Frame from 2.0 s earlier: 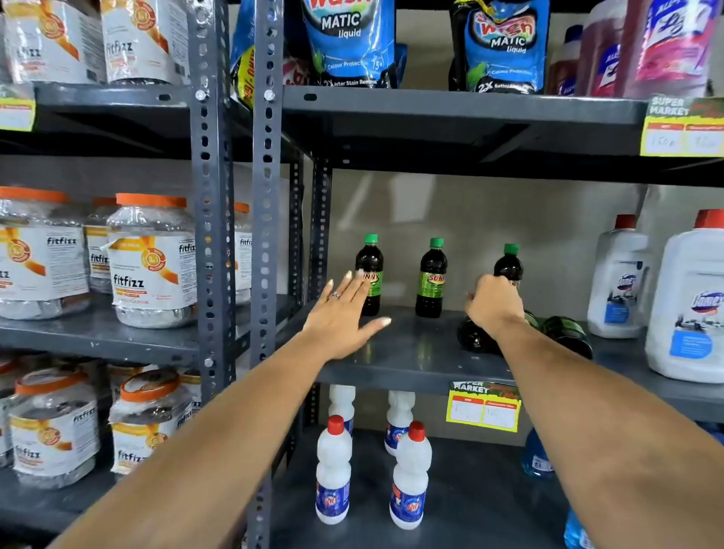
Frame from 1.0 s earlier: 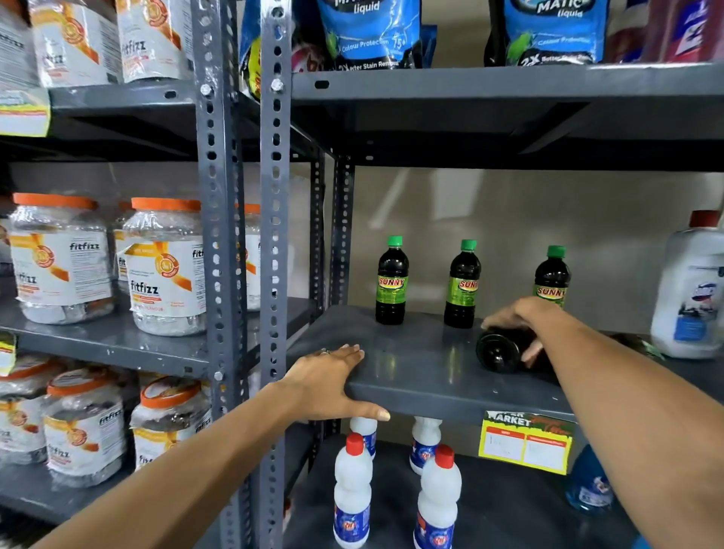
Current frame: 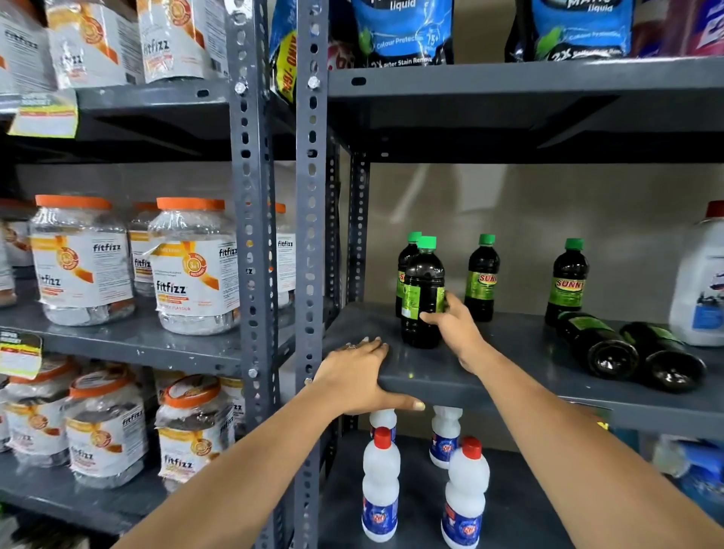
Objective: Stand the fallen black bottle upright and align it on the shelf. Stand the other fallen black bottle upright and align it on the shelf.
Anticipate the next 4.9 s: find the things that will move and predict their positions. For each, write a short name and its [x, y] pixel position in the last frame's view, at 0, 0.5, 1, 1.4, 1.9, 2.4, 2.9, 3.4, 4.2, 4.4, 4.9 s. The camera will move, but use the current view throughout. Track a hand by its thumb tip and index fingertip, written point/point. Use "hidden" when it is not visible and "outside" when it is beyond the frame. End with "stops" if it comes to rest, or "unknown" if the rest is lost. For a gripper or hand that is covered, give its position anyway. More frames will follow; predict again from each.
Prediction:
black bottle with green cap and Sunny label: [596, 343] [596, 343] [596, 343] [596, 343] [596, 343] [596, 343] [585, 340] [518, 298] [504, 296] [504, 296] [497, 295]
left hand: [420, 404]/[387, 337] [421, 404]/[389, 339] [419, 404]/[389, 341] [420, 404]/[388, 341] [421, 403]/[389, 339] [505, 418]/[453, 354] [518, 417]/[464, 347] [519, 417]/[460, 344] stops
right hand: [417, 316]/[426, 299] [416, 331]/[430, 297] [405, 331]/[423, 300] [401, 325]/[418, 299] [399, 322]/[423, 300] [574, 312]/[603, 305] [552, 314]/[580, 313] [498, 297]/[528, 283] [491, 324]/[506, 300] [487, 323]/[507, 298] [484, 326]/[503, 302]

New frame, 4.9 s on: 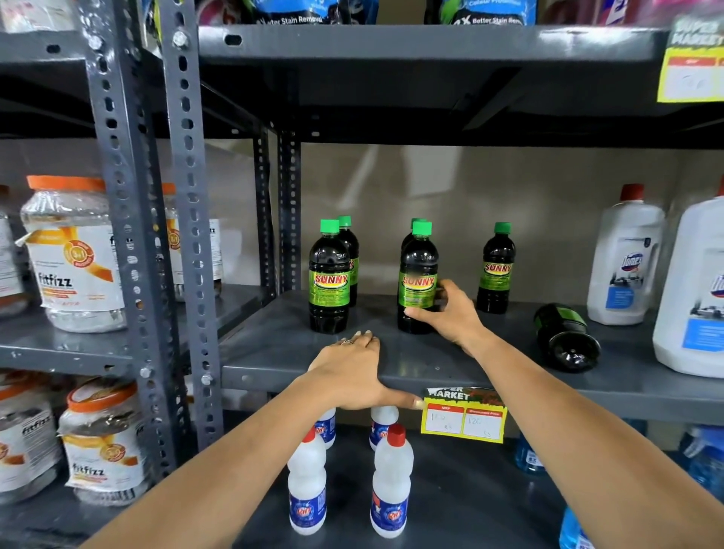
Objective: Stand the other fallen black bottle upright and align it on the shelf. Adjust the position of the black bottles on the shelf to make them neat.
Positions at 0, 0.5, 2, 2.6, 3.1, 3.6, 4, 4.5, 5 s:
black bottle with green cap and Sunny label: [417, 281] [420, 281] [420, 281] [420, 281] [420, 281] [428, 288] [431, 292] stops
black bottle with green cap and Sunny label: [565, 336] [565, 336] [528, 288] [527, 288] [526, 287] [537, 293] stops
left hand: [421, 403]/[378, 329] [493, 406]/[454, 348] [509, 398]/[475, 341] [509, 395]/[475, 340] [431, 327]/[383, 297] [441, 331]/[418, 310] [443, 338]/[420, 314] [386, 344]/[346, 331] [329, 391]/[285, 327]
right hand: [405, 313]/[427, 288] [521, 273]/[547, 278] [516, 321]/[529, 292] [507, 316]/[524, 295] [508, 315]/[529, 295] [520, 325]/[542, 303] [523, 330]/[545, 305] [550, 292]/[588, 269] [329, 315]/[349, 287]

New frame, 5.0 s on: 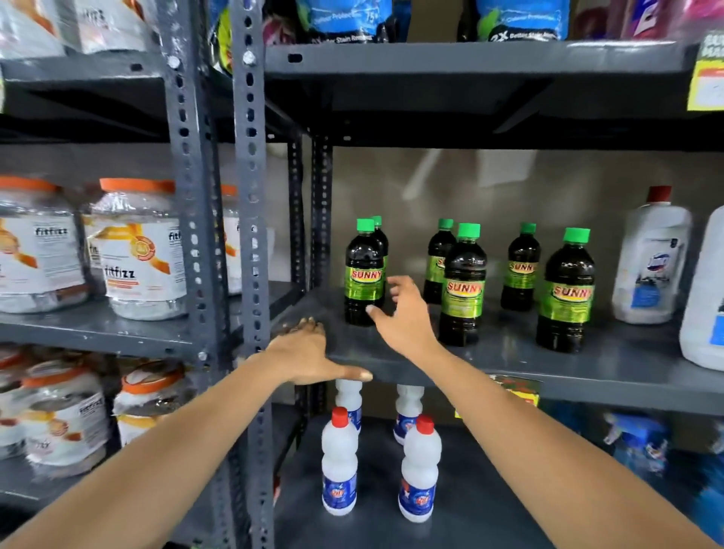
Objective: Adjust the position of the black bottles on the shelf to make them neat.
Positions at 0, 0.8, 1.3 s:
right hand: [369, 307]/[386, 282] [344, 316]/[368, 292] [339, 322]/[363, 296]

